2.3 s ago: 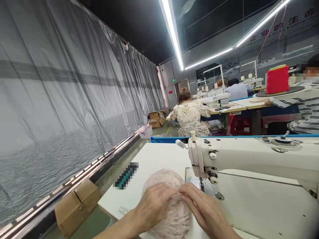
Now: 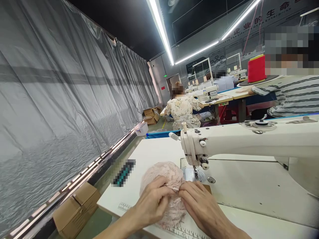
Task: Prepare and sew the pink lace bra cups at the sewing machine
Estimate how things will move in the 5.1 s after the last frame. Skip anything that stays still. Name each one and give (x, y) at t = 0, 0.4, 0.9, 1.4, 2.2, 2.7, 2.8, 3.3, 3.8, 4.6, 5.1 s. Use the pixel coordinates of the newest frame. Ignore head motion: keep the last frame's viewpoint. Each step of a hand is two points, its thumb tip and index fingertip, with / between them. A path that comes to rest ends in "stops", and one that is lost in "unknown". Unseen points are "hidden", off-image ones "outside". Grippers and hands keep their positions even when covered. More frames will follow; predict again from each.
left hand: (167, 195)/(177, 198) (166, 186)/(171, 191) (165, 193)/(179, 197) (164, 193)/(179, 195) (164, 186)/(169, 198) (165, 197)/(175, 200) (172, 203)/(174, 200) (161, 183)/(164, 189) (161, 187)/(177, 186) (163, 189)/(172, 195) (162, 198)/(173, 197)
right hand: (186, 195)/(180, 202) (185, 198)/(179, 198) (185, 199)/(183, 206) (184, 196)/(178, 202) (181, 205)/(176, 212) (180, 200)/(176, 206) (179, 199)/(176, 204) (179, 204)/(176, 203) (183, 191)/(177, 192) (177, 210)/(174, 211) (179, 200)/(176, 209)

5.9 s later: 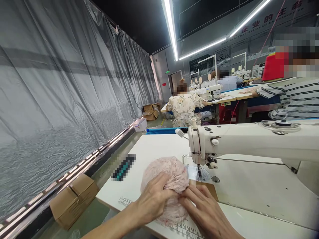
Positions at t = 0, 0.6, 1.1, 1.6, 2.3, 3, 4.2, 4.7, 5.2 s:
left hand: (168, 192)/(179, 196) (167, 187)/(170, 198) (164, 191)/(177, 196) (169, 188)/(170, 192) (167, 192)/(175, 198) (168, 188)/(169, 200) (165, 197)/(170, 191) (166, 182)/(166, 186) (159, 188)/(170, 194)
right hand: (187, 202)/(181, 206) (182, 210)/(178, 211) (187, 203)/(180, 207) (181, 193)/(176, 195) (185, 199)/(180, 204) (183, 206)/(176, 206) (178, 188)/(175, 195) (178, 197)/(174, 198) (181, 199)/(177, 205)

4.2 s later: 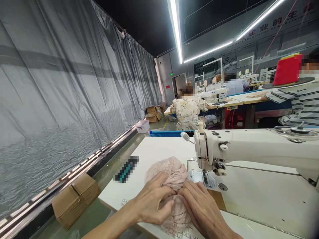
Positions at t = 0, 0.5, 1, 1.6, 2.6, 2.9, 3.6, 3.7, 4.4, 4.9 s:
left hand: (170, 203)/(175, 197) (171, 187)/(171, 191) (164, 193)/(175, 200) (171, 196)/(172, 196) (172, 194)/(174, 194) (171, 193)/(175, 200) (175, 203)/(178, 196) (172, 194)/(178, 194) (165, 195)/(175, 200) (163, 195)/(173, 201)
right hand: (184, 195)/(181, 202) (184, 204)/(179, 205) (187, 206)/(183, 212) (185, 199)/(181, 204) (184, 197)/(181, 200) (182, 215)/(184, 220) (185, 197)/(183, 204) (187, 197)/(185, 203) (183, 217)/(181, 220) (183, 209)/(180, 216)

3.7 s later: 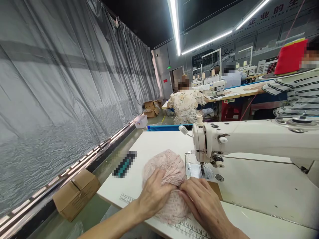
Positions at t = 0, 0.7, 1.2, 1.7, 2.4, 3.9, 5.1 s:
left hand: (170, 187)/(176, 187) (162, 188)/(173, 193) (161, 188)/(171, 194) (173, 206)/(172, 196) (165, 182)/(164, 190) (161, 185)/(173, 187) (177, 206)/(172, 193)
right hand: (185, 190)/(182, 196) (181, 209)/(179, 211) (181, 201)/(177, 208) (183, 195)/(178, 201) (181, 206)/(178, 204) (180, 207)/(176, 206) (185, 192)/(182, 199)

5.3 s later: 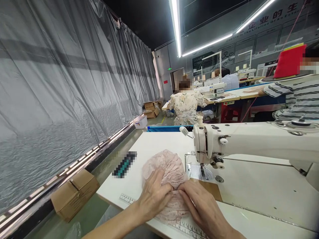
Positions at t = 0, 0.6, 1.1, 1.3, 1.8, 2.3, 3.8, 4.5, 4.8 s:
left hand: (174, 192)/(169, 191) (170, 190)/(169, 192) (179, 203)/(169, 192) (170, 190)/(168, 190) (165, 186)/(168, 194) (171, 187)/(169, 185) (161, 185)/(164, 192) (158, 189)/(159, 195) (159, 198)/(162, 203)
right hand: (185, 190)/(181, 196) (186, 206)/(183, 210) (185, 194)/(184, 205) (184, 192)/(180, 196) (184, 201)/(181, 210) (180, 183)/(174, 187) (176, 200)/(172, 202) (176, 208)/(171, 212) (177, 203)/(173, 209)

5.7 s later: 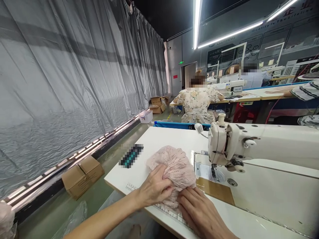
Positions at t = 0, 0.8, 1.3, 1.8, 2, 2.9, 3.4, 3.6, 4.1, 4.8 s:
left hand: (171, 184)/(170, 187) (172, 184)/(170, 186) (169, 182)/(168, 184) (174, 188)/(168, 184) (172, 187)/(168, 183) (167, 184)/(169, 182) (172, 191)/(168, 183) (171, 186)/(168, 181) (169, 185)/(166, 182) (166, 182)/(167, 180)
right hand: (182, 199)/(180, 208) (187, 198)/(180, 197) (182, 201)/(179, 203) (186, 192)/(181, 197) (184, 191)/(179, 194) (182, 195)/(178, 198) (181, 190)/(179, 199) (180, 192)/(176, 194) (181, 194)/(177, 199) (175, 202)/(170, 198)

